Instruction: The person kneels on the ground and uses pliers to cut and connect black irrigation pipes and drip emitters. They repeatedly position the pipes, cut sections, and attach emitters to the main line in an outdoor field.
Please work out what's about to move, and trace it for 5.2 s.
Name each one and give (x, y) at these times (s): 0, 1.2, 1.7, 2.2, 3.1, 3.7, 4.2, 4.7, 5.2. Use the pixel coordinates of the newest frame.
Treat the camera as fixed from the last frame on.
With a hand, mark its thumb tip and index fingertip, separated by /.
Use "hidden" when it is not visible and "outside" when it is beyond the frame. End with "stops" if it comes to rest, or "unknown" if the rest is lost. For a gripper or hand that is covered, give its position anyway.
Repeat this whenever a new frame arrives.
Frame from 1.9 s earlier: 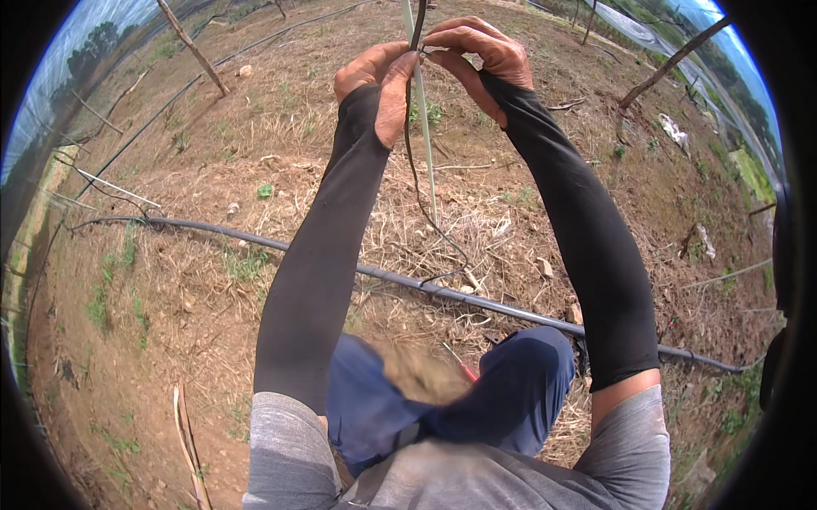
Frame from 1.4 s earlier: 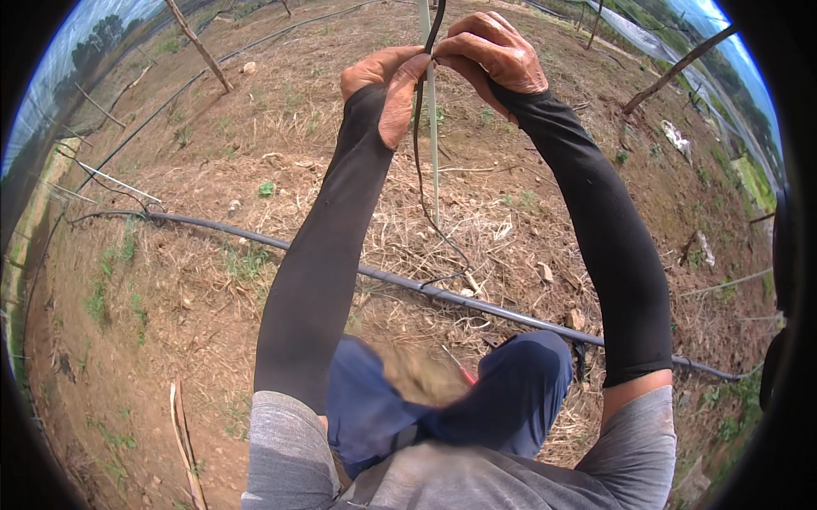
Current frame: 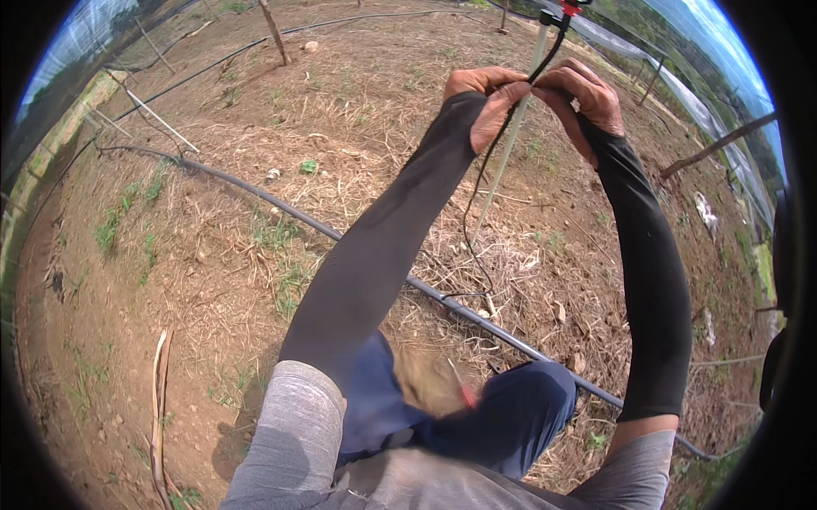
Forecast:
yellow and black pliers: hidden hidden hidden (506, 378) (506, 378) (508, 386) (509, 368) (575, 313) (596, 364)
red-handled screwdriver: (465, 389) (465, 389) (465, 389) (465, 389) (471, 394) (502, 383) (509, 357) (561, 319) (582, 382)
bundle of black zip ties: hidden hidden hidden hidden (582, 384) (594, 403) (604, 444) (666, 412) (689, 356)
micro-sprinkler with thin black tube: (523, 92) (543, 78) (568, 80) (509, 149) stops
left hand: (523, 87)/(523, 83) (538, 93)/(537, 88) (541, 97)/(542, 99) (487, 108)/(468, 97) (454, 399)/(459, 394) (489, 386)/(498, 374) (492, 366)/(496, 361) (556, 316)/(559, 316) (582, 376)/(580, 376)
right hand: (537, 89)/(539, 84) (557, 91)/(553, 82) (557, 94)/(549, 96) (569, 296)/(562, 290) (562, 409)/(573, 398) (574, 425)/(580, 418) (596, 451)/(598, 449) (664, 412)/(660, 402) (635, 370)/(624, 361)

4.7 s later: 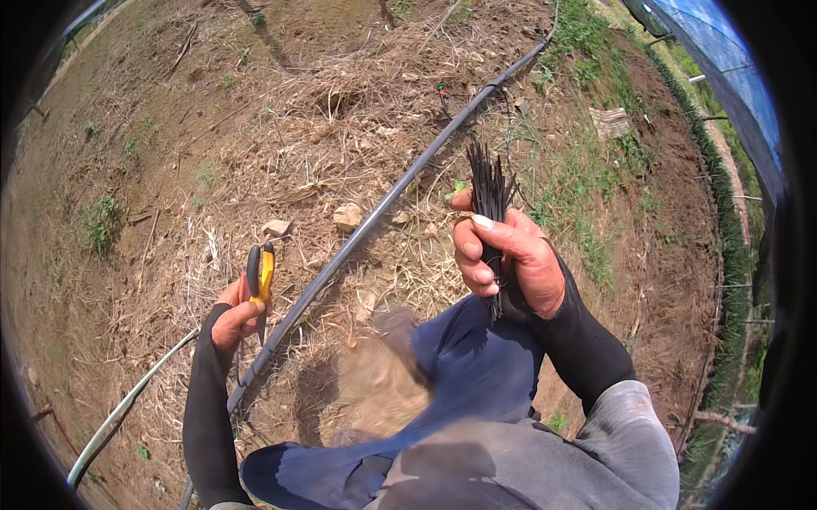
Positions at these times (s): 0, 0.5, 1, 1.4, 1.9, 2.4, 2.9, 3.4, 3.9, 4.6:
yellow and black pliers: (260, 275) (338, 286) (525, 429) (672, 45) (640, 11) (640, 45) (624, 49) (571, 70) (525, 90) (526, 88)
red-handled screwdriver: (260, 319) (355, 343) outside (752, 155) (690, 49) (672, 71) (655, 72) (595, 77) (527, 85) (527, 77)
bundle of black zip ties: (489, 217) (390, 265) (646, 204) (716, 185) (702, 118) (650, 90) (611, 75) (585, 67) (554, 97) hidden
left hand: (259, 305)/(264, 284) (348, 312)/(351, 291) (506, 464)/(504, 469) (683, 74)/(680, 96) (646, 21)/(655, 38) (641, 50)/(642, 57) (631, 56)/(631, 63) (584, 74)/(578, 78) (528, 92)/(519, 88) (523, 85)/(516, 83)
right hand: (487, 214)/(461, 197) (369, 263)/(347, 257) (650, 341)/(623, 339) (724, 186)/(706, 183) (706, 112)/(693, 115) (667, 94)/(656, 92) (667, 78)/(658, 75) (590, 71)/(588, 72) (557, 100)/(554, 96) (526, 78)/(516, 76)

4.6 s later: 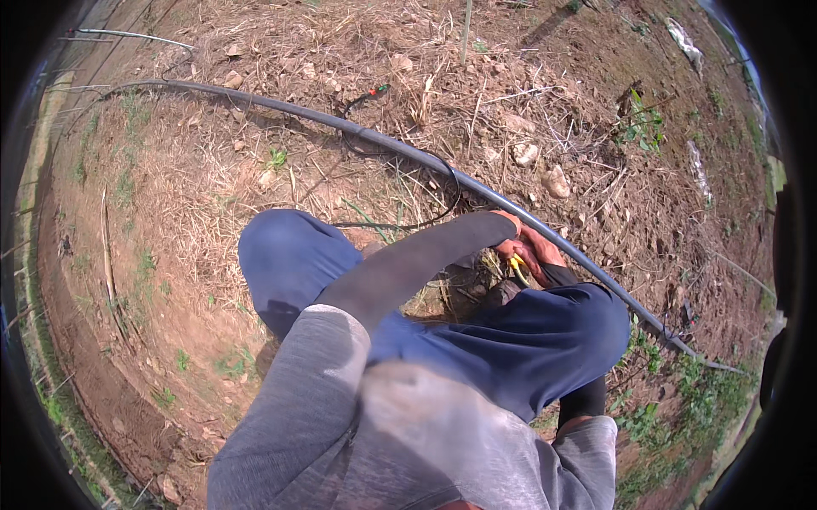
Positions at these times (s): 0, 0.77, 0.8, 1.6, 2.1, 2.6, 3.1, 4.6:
red-handled screwdriver: (521, 250) (570, 237) (572, 232) (507, 160) (491, 139) (494, 155) (493, 141) (499, 127)
long black irrigation pipe: (440, 166) (440, 166) (440, 166) (371, 141) (415, 130) (447, 110) (439, 104) (436, 106)
micro-sprinkler with thin black tube: (453, 198) (423, 112) (405, 109) (283, 142) stops
left hand: (506, 248)/(510, 237) (394, 84)/(401, 81) (375, 79)/(383, 77) (298, 139)/(300, 126) (463, 151)/(461, 157) (425, 109)/(452, 106) (432, 105)/(447, 104) (437, 112)/(460, 104)
right hand: (519, 249)/(519, 229) (574, 254)/(566, 242) (575, 251)/(568, 238) (518, 175)/(527, 166) (492, 155)/(500, 157) (502, 172)/(501, 153) (474, 140)/(482, 130) (502, 134)/(505, 123)

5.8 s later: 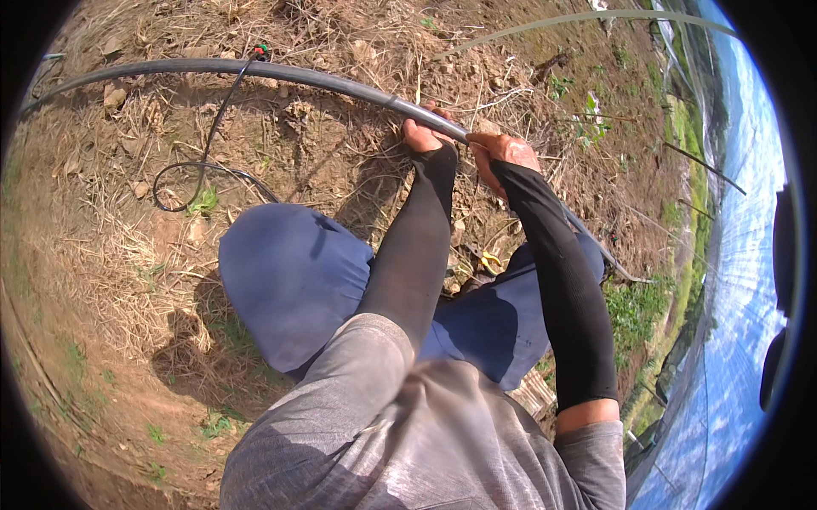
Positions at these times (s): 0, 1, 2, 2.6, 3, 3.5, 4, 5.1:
red-handled screwdriver: (470, 143) (459, 138) (448, 134) (483, 148) (489, 135) (475, 141) (485, 140) (474, 128)
long black irrigation pipe: (415, 113) (408, 111) (402, 111) (415, 106) (435, 97) (438, 95) (442, 103) (443, 101)
left hand: (404, 112)/(426, 106) (398, 118)/(428, 113) (398, 114)/(431, 115) (417, 102)/(448, 112) (432, 88)/(462, 100) (426, 84)/(458, 93) (421, 89)/(454, 96) (432, 88)/(455, 102)
right hand: (475, 146)/(472, 136) (470, 146)/(467, 141) (463, 141)/(465, 144) (486, 132)/(477, 139) (496, 139)/(488, 134) (488, 145)/(480, 140) (493, 152)/(491, 137) (479, 144)/(480, 133)

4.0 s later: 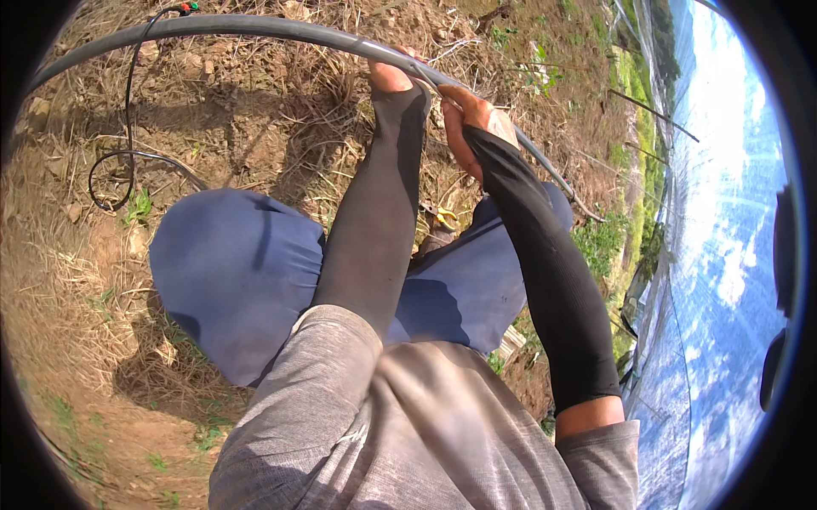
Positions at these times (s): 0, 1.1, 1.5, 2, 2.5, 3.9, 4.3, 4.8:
red-handled screwdriver: (438, 93) (425, 81) (491, 122) (477, 235) hidden hidden hidden hidden
long black irrigation pipe: (389, 56) (389, 56) (375, 64) (521, 117) (604, 174) stops
micro-sprinkler with thin black tube: (131, 154) (131, 154) (131, 154) (131, 154) (138, 127) (643, 98) (705, 108) (740, 88)
left hand: (360, 45)/(397, 50) (373, 43)/(399, 56) (334, 61)/(357, 56) (362, 26)/(346, 24) outside (616, 123)/(630, 136) (656, 110)/(671, 115) unknown
right hand: (448, 105)/(444, 89) (432, 98)/(431, 86) (495, 121)/(482, 107) (476, 241)/(478, 233) (443, 225)/(445, 216) (693, 55)/(656, 13) (740, 86)/(730, 58) unknown

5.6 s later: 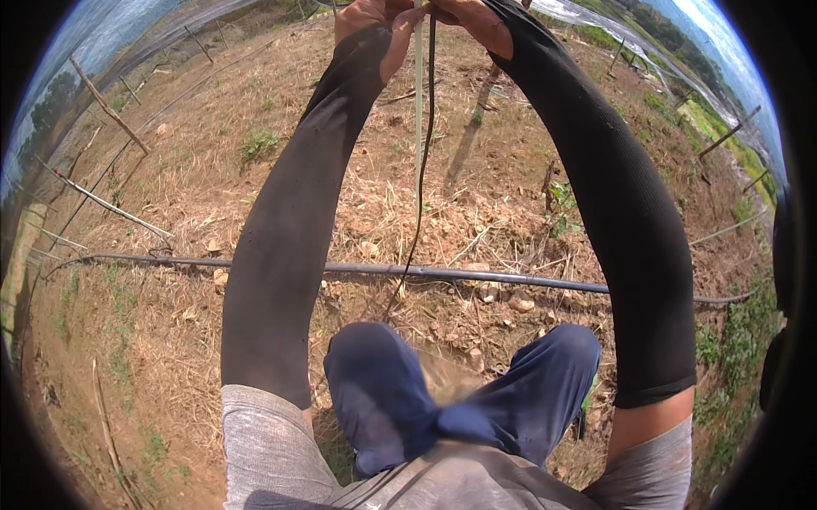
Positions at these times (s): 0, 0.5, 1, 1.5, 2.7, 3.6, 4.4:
yellow and black pliers: (514, 372) (514, 372) (514, 372) (514, 372) (535, 359) (493, 300) (502, 265)
micro-sprinkler with thin black tube: (428, 140) (408, 136) (395, 191) (403, 281) (375, 227) (440, 218) (492, 196)
left hand: (418, 10)/outside (415, 6)/outside (409, 21)/outside (372, 309)/(365, 303) (367, 201)/(373, 189) (455, 197)/(468, 199) (459, 218)/(469, 230)
right hand: outside outside (412, 7)/(406, 7) (548, 329)/(548, 326) (533, 369)/(537, 358) (496, 312)/(489, 292) (495, 288)/(505, 265)

